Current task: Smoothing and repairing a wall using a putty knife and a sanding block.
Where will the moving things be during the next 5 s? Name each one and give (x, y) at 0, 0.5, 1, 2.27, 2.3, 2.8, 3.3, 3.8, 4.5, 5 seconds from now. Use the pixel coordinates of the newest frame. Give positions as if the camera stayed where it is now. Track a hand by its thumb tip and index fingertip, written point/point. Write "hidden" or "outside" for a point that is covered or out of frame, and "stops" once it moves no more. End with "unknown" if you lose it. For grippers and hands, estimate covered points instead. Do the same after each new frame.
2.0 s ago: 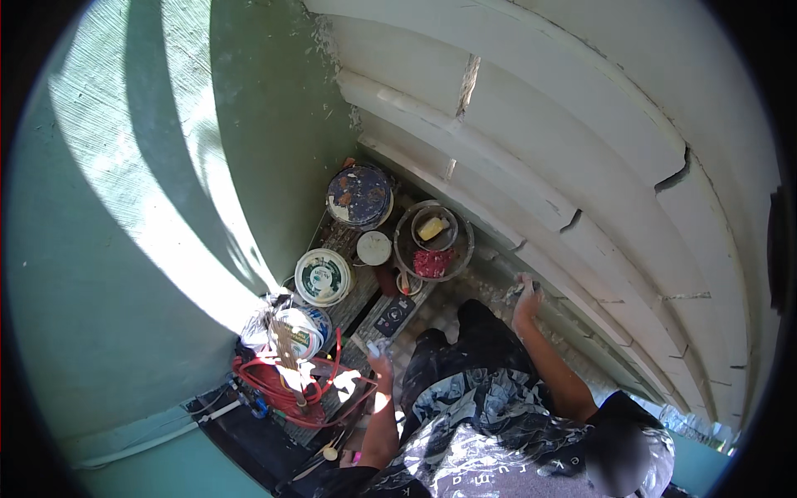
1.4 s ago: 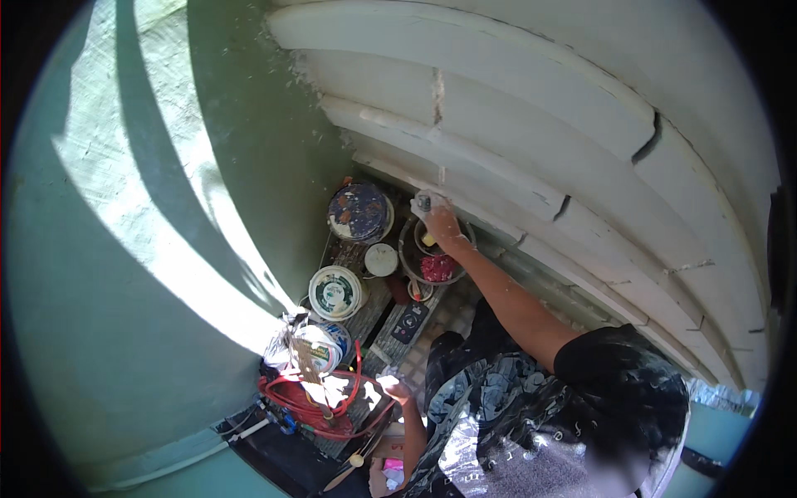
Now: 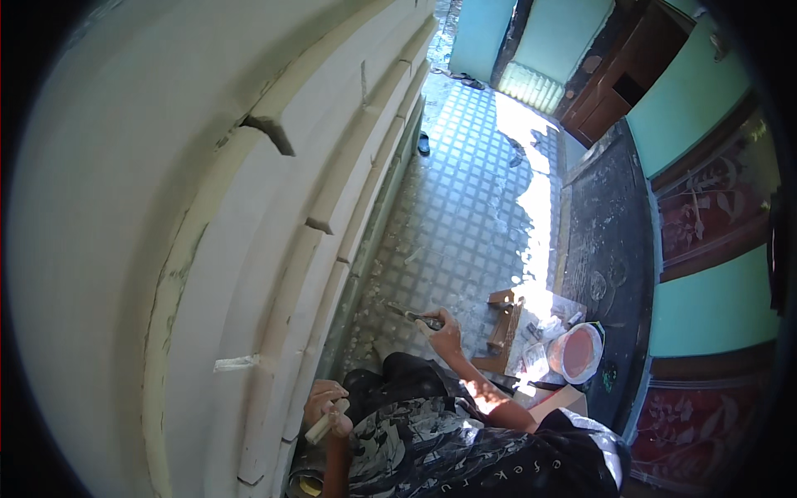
metal putty knife: (413, 317) (495, 284) (466, 171) (434, 75) (431, 73) (429, 57) (431, 59) (427, 65) (424, 71) (436, 61)
flat white sanding block: (325, 423) (356, 288) (370, 184) (447, 87) (447, 83) (449, 67) (451, 62) (441, 47) (430, 13) (443, 27)
left hand: (344, 390)/(341, 378) (381, 278)/(386, 283) (384, 177)/(398, 197) (444, 77)/(442, 85) (447, 75)/(445, 81) (448, 55)/(443, 63) (454, 58)/(442, 64) (449, 67)/(444, 67) (444, 77)/(441, 75) (456, 69)/(453, 65)
right hand: (420, 324)/(427, 319) (505, 298)/(506, 301) (479, 178)/(467, 184) (444, 82)/(438, 76) (445, 84)/(439, 77) (452, 79)/(445, 64) (455, 70)/(445, 66) (447, 48)/(440, 47) (435, 15)/(430, 14) (442, 28)/(443, 25)

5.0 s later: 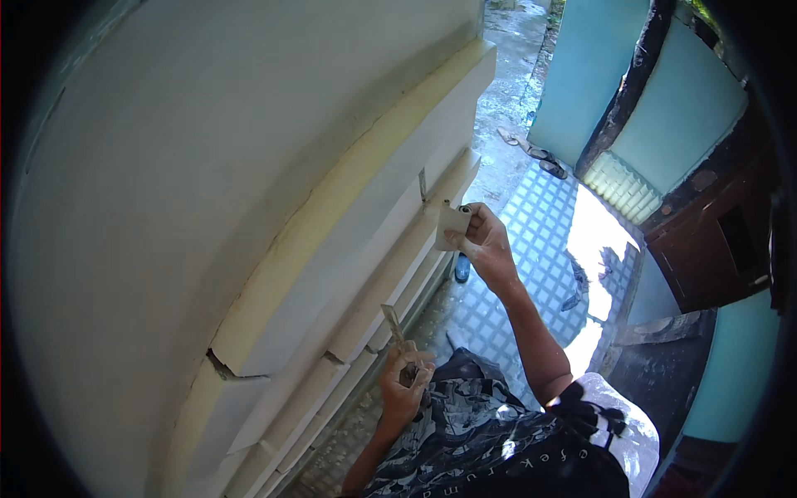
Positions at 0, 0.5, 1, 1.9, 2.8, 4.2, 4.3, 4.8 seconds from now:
metal putty knife: (400, 339) (430, 286) (433, 298) (394, 332) (412, 331) (402, 358) stops
flat white sanding block: (452, 228) (472, 312) (479, 332) (441, 186) (433, 205) (449, 186) (437, 193) (446, 177)
left hand: (429, 367)/(427, 356) (456, 325)/(451, 310) (463, 338)/(453, 326) (427, 354)/(420, 348) (447, 338)/(439, 336) (437, 361)/(432, 363) (437, 360)/(431, 363) (439, 375)/(408, 365)
right hand: (446, 235)/(453, 219) (464, 325)/(468, 300) (474, 336)/(481, 321) (443, 195)/(445, 181) (432, 207)/(423, 186) (455, 194)/(447, 179) (437, 197)/(434, 184) (437, 182)/(433, 163)

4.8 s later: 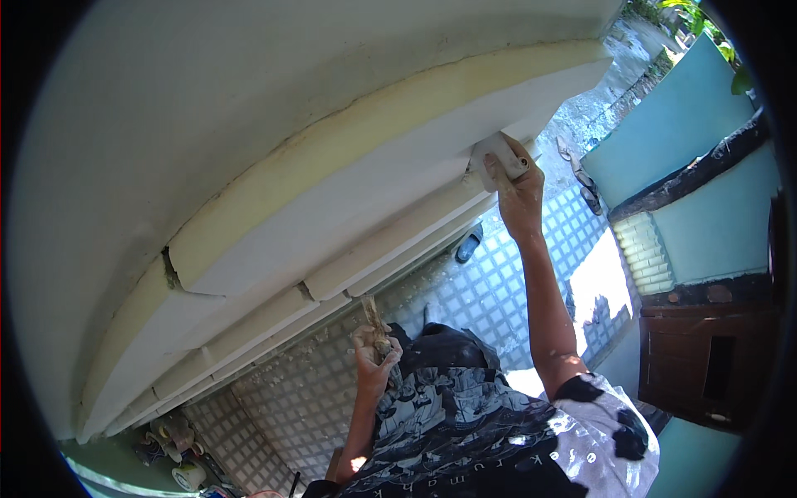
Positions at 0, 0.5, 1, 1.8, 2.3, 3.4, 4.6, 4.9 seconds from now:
metal putty knife: (374, 324) (387, 351) (388, 328) (413, 276) (387, 285) (404, 272) (384, 268) (379, 259)
flat white sanding block: (496, 159) (485, 183) (490, 156) (490, 159) (471, 172) (481, 191) (547, 157) (473, 192)
left hand: (399, 352)/(374, 329) (381, 370)/(378, 348) (373, 327)/(387, 313) (379, 291)/(391, 269) (382, 289)/(387, 275) (381, 289)/(382, 266) (375, 294)/(364, 267) (378, 284)/(371, 262)
right hand: (484, 161)/(488, 140) (480, 177)/(487, 154) (479, 155)/(481, 136) (474, 162)/(472, 140) (467, 170)/(470, 158) (487, 212)/(472, 191) (549, 191)/(536, 162) (493, 211)/(475, 194)

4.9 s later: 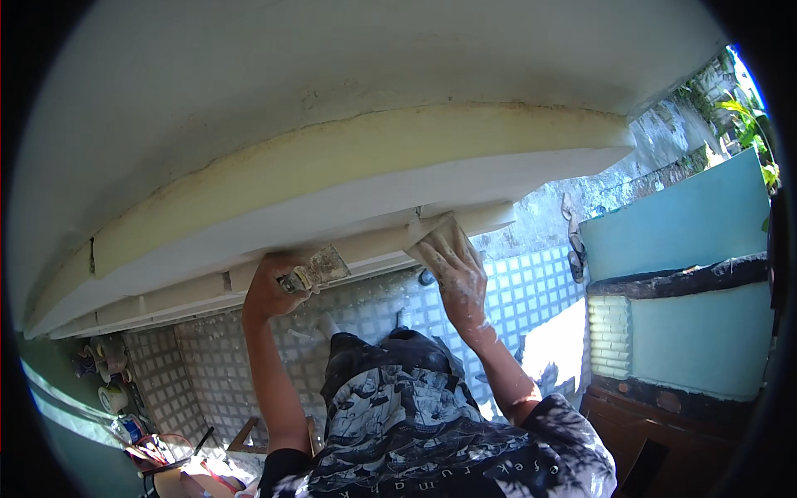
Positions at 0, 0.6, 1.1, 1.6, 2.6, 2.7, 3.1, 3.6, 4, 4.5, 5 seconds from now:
metal putty knife: (315, 271) (321, 282) (326, 299) (336, 307) (338, 297) (337, 297) (334, 295) (328, 297) (320, 297) (325, 316) (329, 327)
flat white sanding block: (435, 235) (448, 212) (446, 217) (437, 219) (525, 256) (500, 258) (536, 266) (555, 256) (560, 257) (547, 224) (559, 193)
left hand: (307, 295)/(307, 272) (310, 293)/(308, 273) (318, 301)/(322, 291) (320, 304)/(326, 298) (318, 297)/(323, 283) unknown
right hand: (448, 262)/(435, 239) (441, 234)/(445, 205) (435, 217)/(447, 196) (431, 219)/(439, 202) (518, 267)/(528, 246) (495, 273)/(503, 255) (526, 272)/(535, 259) (541, 257)/(553, 245) (545, 256)/(553, 241) (533, 247)/(534, 228) (550, 204)/(568, 183)

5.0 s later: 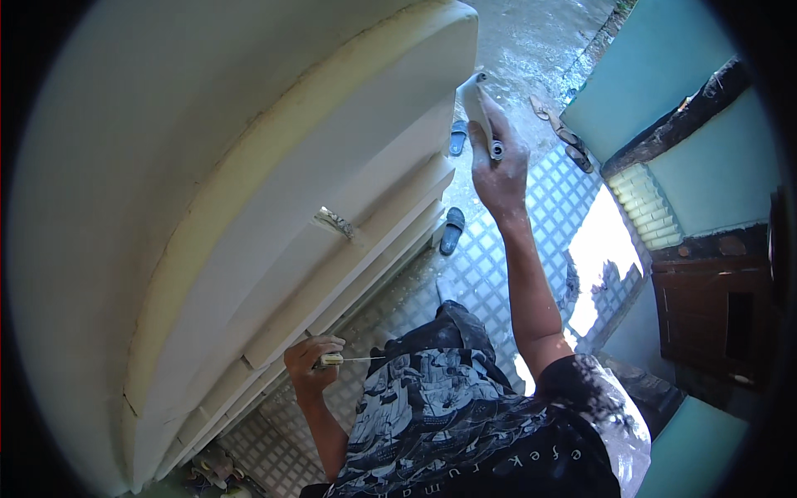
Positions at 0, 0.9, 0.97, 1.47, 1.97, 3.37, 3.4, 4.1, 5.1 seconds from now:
metal putty knife: (344, 360) (321, 395) (315, 398) (253, 417) (280, 389) (262, 392) (265, 394) (301, 334) (312, 328)
flat white sanding block: (479, 115) (444, 167) (416, 191) (304, 313) (305, 310) (363, 249) (375, 246) (439, 162) (331, 262)
left hand: (332, 356)/(336, 348) (334, 384)/(328, 387) (324, 385)/(318, 389) (262, 400)/(263, 399) (267, 383)/(264, 379) (256, 382)/(252, 380) (259, 381)/(256, 380) (286, 347)/(283, 338) (298, 347)/(288, 334)
right hand: (478, 132)/(482, 99) (435, 177)/(430, 158) (409, 207)/(393, 189) (323, 325)/(290, 314) (312, 325)/(296, 304) (388, 224)/(380, 191) (399, 224)/(393, 191) (431, 179)/(437, 154) (345, 273)/(317, 254)

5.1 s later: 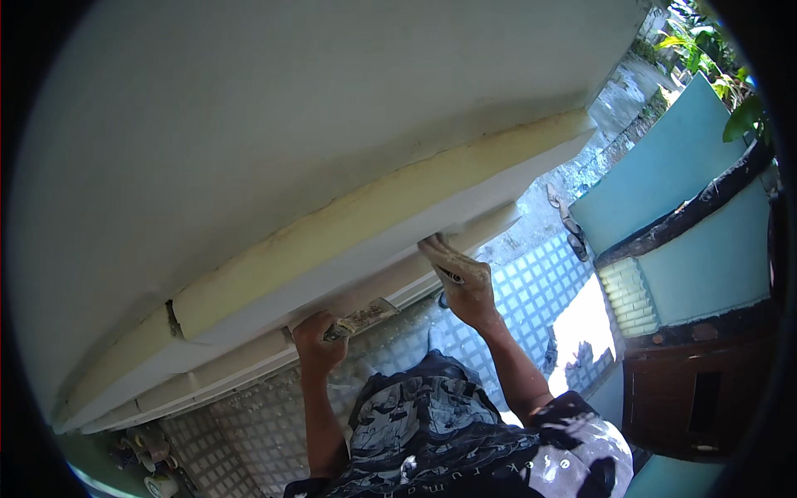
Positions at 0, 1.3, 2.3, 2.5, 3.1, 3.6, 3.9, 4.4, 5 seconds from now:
metal putty knife: (361, 320) (368, 307) (339, 319) (340, 321) (329, 325) (312, 334) (308, 331) (327, 323) (345, 319)
flat white sanding block: (438, 251) (598, 136) (579, 90) (596, 156) (540, 195) (467, 230) (540, 187) (475, 215) (521, 194)
left hand: (338, 335)/(335, 320) (352, 328)/(348, 298) (333, 336)/(324, 312) (330, 339)/(322, 315) (324, 343)/(311, 323) (315, 346)/(304, 330) (310, 341)/(300, 327) (326, 341)/(317, 329) (328, 337)/(321, 318)
right hand: (442, 265)/(433, 240) (581, 159)/(570, 131) (590, 133)/(571, 97) (584, 166)/(592, 142) (525, 195)/(523, 175) (464, 230)/(455, 219) (510, 189)/(512, 172) (472, 214)/(459, 203) (498, 218)/(503, 189)

